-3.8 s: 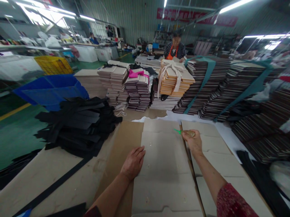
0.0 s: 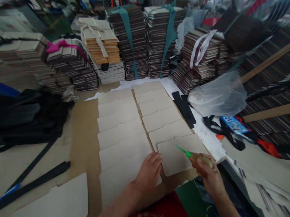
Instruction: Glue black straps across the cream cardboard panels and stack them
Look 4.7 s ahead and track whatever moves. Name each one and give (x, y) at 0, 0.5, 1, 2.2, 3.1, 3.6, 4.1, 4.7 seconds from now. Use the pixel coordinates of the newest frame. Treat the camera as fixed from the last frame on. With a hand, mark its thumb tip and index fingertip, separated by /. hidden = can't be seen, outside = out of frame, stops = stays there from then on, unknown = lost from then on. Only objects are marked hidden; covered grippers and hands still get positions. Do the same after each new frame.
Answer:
glue bottle with green nozzle: (199, 162) (201, 163) (195, 166) (189, 164) (216, 156) (218, 153) (209, 145) (200, 137)
left hand: (159, 166)/(165, 160) (179, 184)/(179, 178) (167, 173)/(167, 163) (166, 171)/(165, 160) (166, 170)/(164, 155) (166, 169)/(164, 154) (165, 170)/(163, 154) (158, 154)/(159, 152)
right hand: (198, 159)/(201, 155) (199, 165)/(200, 158) (193, 168)/(194, 160) (187, 167)/(188, 159) (213, 156)/(215, 151) (215, 155)/(216, 149) unknown

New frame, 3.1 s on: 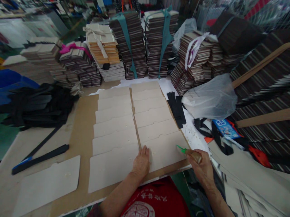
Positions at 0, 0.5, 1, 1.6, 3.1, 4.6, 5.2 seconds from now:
glue bottle with green nozzle: (193, 155) (195, 153) (189, 145) (182, 136) (164, 138) (162, 137) (153, 123)
left hand: (146, 163)/(148, 150) (147, 162)/(148, 149) (146, 163)/(148, 149) (141, 148)/(144, 146) (142, 148)/(144, 146) (142, 147)/(144, 147) (139, 130)/(140, 130)

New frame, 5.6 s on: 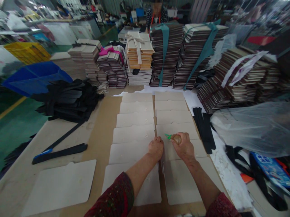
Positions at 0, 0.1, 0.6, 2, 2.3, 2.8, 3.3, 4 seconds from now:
glue bottle with green nozzle: (176, 139) (177, 138) (177, 141) (205, 135) (207, 136) (207, 131) (200, 122) (200, 118)
left hand: (161, 146)/(162, 145) (161, 145)/(162, 145) (160, 145)/(161, 145) (158, 135)/(163, 129) (158, 135)/(163, 129) (157, 134)/(163, 129) (159, 128)/(163, 123) (159, 128)/(163, 123)
right hand: (173, 140)/(177, 135) (174, 139)/(177, 135) (174, 142)/(178, 137) (202, 135)/(206, 132) (203, 136)/(206, 133) (205, 129)/(209, 130) (195, 121)/(200, 119) (196, 119)/(199, 116)

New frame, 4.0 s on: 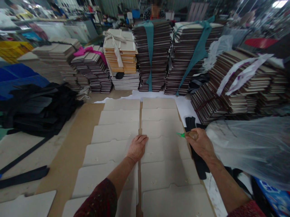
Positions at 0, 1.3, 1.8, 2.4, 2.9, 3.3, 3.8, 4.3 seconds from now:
glue bottle with green nozzle: (191, 135) (162, 131) (162, 133) (186, 122) (184, 119) (183, 117) (182, 118) (163, 117)
left hand: (144, 144)/(149, 138) (145, 144)/(149, 139) (144, 144)/(148, 139) (144, 131)/(148, 127) (145, 129)/(147, 129) stops
right hand: (187, 136)/(191, 132) (160, 133)/(162, 128) (159, 134)/(163, 129) (182, 121)/(189, 119) unknown

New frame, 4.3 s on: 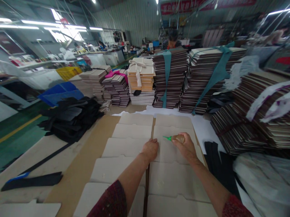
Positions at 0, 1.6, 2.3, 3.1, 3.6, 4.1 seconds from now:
glue bottle with green nozzle: (178, 139) hidden (170, 121) (172, 122) (199, 124) (194, 123)
left hand: (157, 151)/(158, 148) (156, 149)/(156, 148) (159, 136)/(158, 135) (159, 135)/(158, 132) stops

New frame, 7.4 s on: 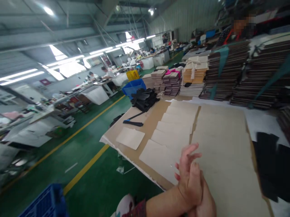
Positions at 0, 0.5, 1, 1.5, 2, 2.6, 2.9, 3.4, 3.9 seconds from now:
black strap: (133, 123) (133, 123) (133, 123) (133, 123) (133, 123) (131, 124) (126, 120) (120, 139) (124, 140)
left hand: (191, 163)/(194, 148) (175, 173)/(176, 153) (142, 144)/(147, 134) (125, 130)/(127, 130) (120, 141)/(120, 144) (114, 133)/(113, 136) (115, 129)/(114, 125) (111, 140)/(113, 139) (113, 137)/(115, 138)

